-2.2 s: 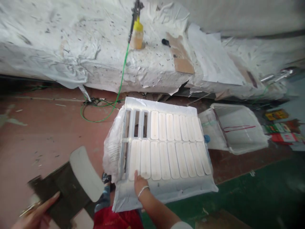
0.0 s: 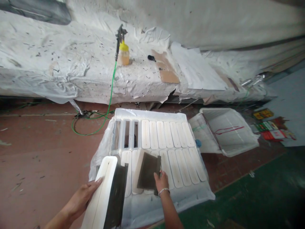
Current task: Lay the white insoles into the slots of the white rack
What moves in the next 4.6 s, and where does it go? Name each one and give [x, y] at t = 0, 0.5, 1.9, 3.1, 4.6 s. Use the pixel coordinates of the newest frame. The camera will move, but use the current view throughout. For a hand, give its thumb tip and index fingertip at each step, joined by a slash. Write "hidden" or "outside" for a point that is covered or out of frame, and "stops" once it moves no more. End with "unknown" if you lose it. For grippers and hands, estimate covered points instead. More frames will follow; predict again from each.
white insole piece with dark olive body: [147, 172] [152, 167] stops
white insole piece with dark olive body: [98, 191] [129, 174] hidden [118, 127] [126, 117]
white insole piece with dark olive body: [112, 192] [124, 184] [129, 160] [129, 160] [119, 145]
left hand: [103, 180]/[108, 185] [125, 165]/[130, 167] [116, 126]/[117, 129] [115, 128]/[111, 130] [123, 141]/[122, 143]
right hand: [155, 171]/[157, 170] [140, 168]/[134, 165] unknown

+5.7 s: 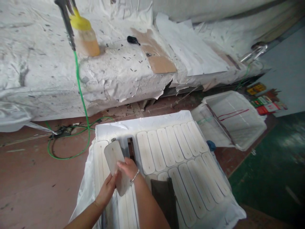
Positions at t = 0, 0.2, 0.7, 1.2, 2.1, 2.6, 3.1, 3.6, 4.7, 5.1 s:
white insole piece with dark olive body: [164, 199] [164, 199] [164, 199] [164, 199] [164, 199] [164, 199] [157, 212] [141, 197] [135, 172] [130, 169]
white insole piece with dark olive body: [117, 167] [118, 170] [116, 162] [116, 161] [117, 161] [121, 160] [124, 162] stops
left hand: [116, 172]/[119, 170] [117, 170]/[120, 173] [114, 164]/[110, 170] [112, 164]/[110, 167] [112, 141]/[113, 138] [119, 168]/[119, 153] [128, 185]/[130, 173] [124, 179]/[135, 178] [136, 144]/[131, 146] [123, 142]/[122, 144]
right hand: [117, 162]/[115, 163] [121, 164]/[121, 168] [123, 159]/[124, 161] [122, 159]/[124, 160] [123, 159]/[124, 162] [132, 171]/[136, 167] [170, 213]/[174, 206] [150, 190]/[147, 183] unknown

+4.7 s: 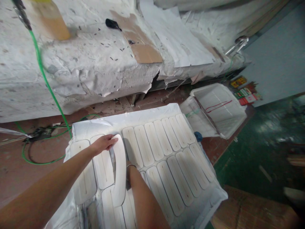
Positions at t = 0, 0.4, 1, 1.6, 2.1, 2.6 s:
white insole piece with dark olive body: [119, 170] [114, 168] [127, 155] [123, 148] [117, 154] [117, 154]
left hand: [119, 141]/[114, 143] [102, 140]/[102, 142] [125, 130]/[121, 133] [122, 156]/[120, 152] [111, 141]/[105, 136] [112, 134]/[110, 134]

